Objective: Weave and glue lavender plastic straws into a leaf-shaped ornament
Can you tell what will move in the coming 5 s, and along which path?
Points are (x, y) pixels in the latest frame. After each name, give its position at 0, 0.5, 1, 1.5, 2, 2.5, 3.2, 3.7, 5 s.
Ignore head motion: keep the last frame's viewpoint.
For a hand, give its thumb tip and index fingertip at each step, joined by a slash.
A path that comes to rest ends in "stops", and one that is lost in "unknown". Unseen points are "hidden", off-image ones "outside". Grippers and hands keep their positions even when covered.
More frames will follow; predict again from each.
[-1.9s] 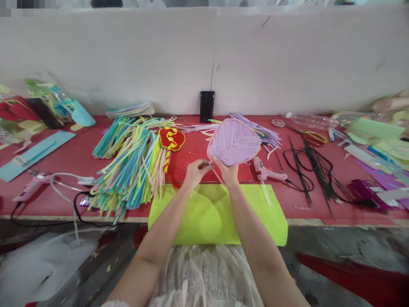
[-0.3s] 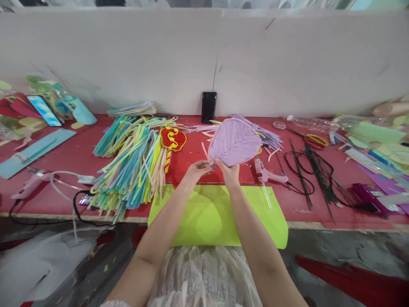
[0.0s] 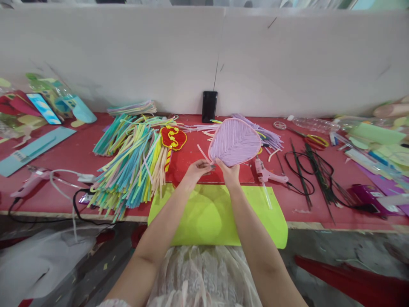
left hand: (214, 167)/(210, 165) (208, 163)/(208, 164) (209, 161)/(208, 161) (209, 161)/(210, 162) (214, 166)/(210, 163) (212, 165)/(207, 173) (215, 168)/(215, 170) (213, 169)/(210, 165) (210, 165)/(216, 160)
right hand: (216, 159)/(218, 157) (216, 159)/(218, 158) (219, 157)/(223, 152) (220, 157)/(223, 154) (217, 159)/(217, 158) (215, 159)/(218, 157) (214, 162)/(213, 164) (217, 159)/(217, 159) (223, 155)/(225, 154)

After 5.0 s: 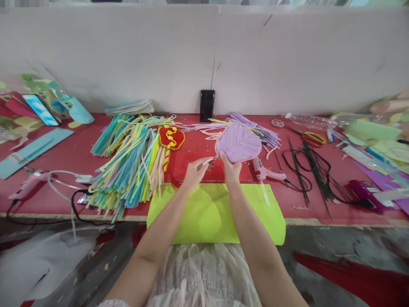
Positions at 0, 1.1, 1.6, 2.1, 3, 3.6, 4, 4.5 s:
lavender and cream woven leaf ornament: (238, 143) (232, 143) stops
left hand: (208, 164)/(214, 158) (210, 165)/(208, 163) (209, 164)/(208, 164) (209, 165)/(209, 165) (209, 166)/(211, 165) (205, 164)/(208, 166) (204, 164)/(206, 166) (207, 160)/(204, 161)

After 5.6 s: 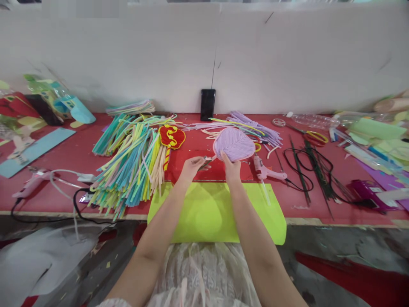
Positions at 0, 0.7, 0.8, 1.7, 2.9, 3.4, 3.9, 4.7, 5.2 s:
lavender and cream woven leaf ornament: (234, 144) (230, 143) (230, 142) (228, 143) (223, 134) (222, 133) (219, 133) stops
left hand: (208, 159)/(209, 160) (210, 166)/(206, 162) (211, 166)/(208, 162) (209, 168)/(210, 165) (214, 161)/(209, 164) stops
right hand: (221, 153)/(223, 151) (217, 154)/(218, 153) (217, 155)/(218, 153) (215, 155)/(216, 158) stops

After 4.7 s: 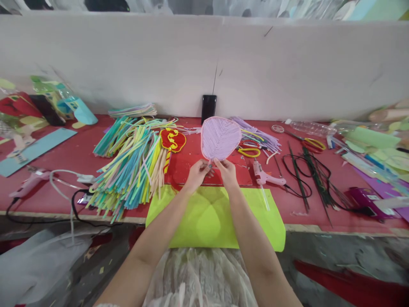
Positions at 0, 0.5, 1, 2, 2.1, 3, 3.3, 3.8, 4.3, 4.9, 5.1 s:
lavender and cream woven leaf ornament: (220, 138) (219, 139) (218, 139) (219, 139) (218, 139) (215, 141) (214, 141) (215, 140) (209, 137) (235, 149) (238, 152)
left hand: (214, 166)/(210, 167) (214, 166)/(210, 168) (214, 166)/(210, 167) (215, 166)/(211, 168) (215, 166)/(211, 168) (212, 167)/(209, 167) (212, 167)/(209, 167) (213, 166)/(210, 168) (208, 165)/(205, 165) (211, 182)/(210, 183) (212, 183)/(210, 184)
right hand: (215, 159)/(213, 162) (215, 159)/(214, 160) (214, 159)/(213, 161) (215, 160)/(213, 163) (214, 160)/(213, 162) (213, 162)/(212, 162) (212, 162)/(212, 163) (211, 162)/(211, 162) (216, 160)/(210, 160) (217, 175)/(211, 173) (215, 177)/(212, 176)

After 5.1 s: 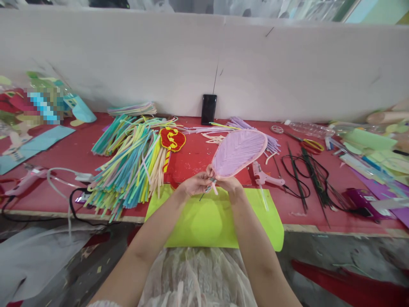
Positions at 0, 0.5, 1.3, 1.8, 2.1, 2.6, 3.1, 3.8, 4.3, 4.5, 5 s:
lavender and cream woven leaf ornament: (238, 152) (234, 147) (233, 143) (245, 153) (230, 141) stops
left hand: (212, 183)/(209, 183) (214, 176)/(214, 176) (211, 178)/(214, 177) (214, 185)/(217, 185) (214, 178)/(215, 179) (217, 175)/(212, 175) (217, 173)/(212, 172) (211, 172)/(210, 171) (213, 170)/(210, 166) (212, 171)/(210, 164) (209, 167)/(209, 163)
right hand: (215, 177)/(212, 176) (213, 168)/(211, 171) (219, 172)/(206, 166) (219, 177)/(220, 177) (217, 167)/(216, 170) (214, 163)/(214, 161) (213, 162)/(213, 167) stops

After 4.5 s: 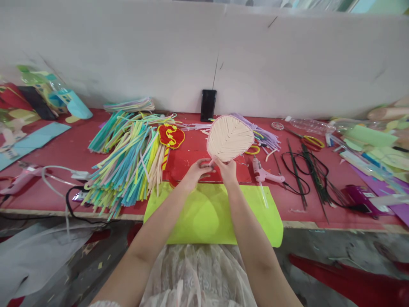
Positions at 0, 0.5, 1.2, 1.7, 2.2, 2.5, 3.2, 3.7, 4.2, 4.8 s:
right hand: (213, 157)/(212, 163) (214, 156)/(212, 163) (214, 156)/(213, 159) (216, 155)/(216, 155) (216, 155)/(215, 157) (217, 155)/(215, 158) (219, 154)/(219, 154) (220, 154)/(219, 155) (217, 155)/(216, 156) (216, 156)/(214, 159)

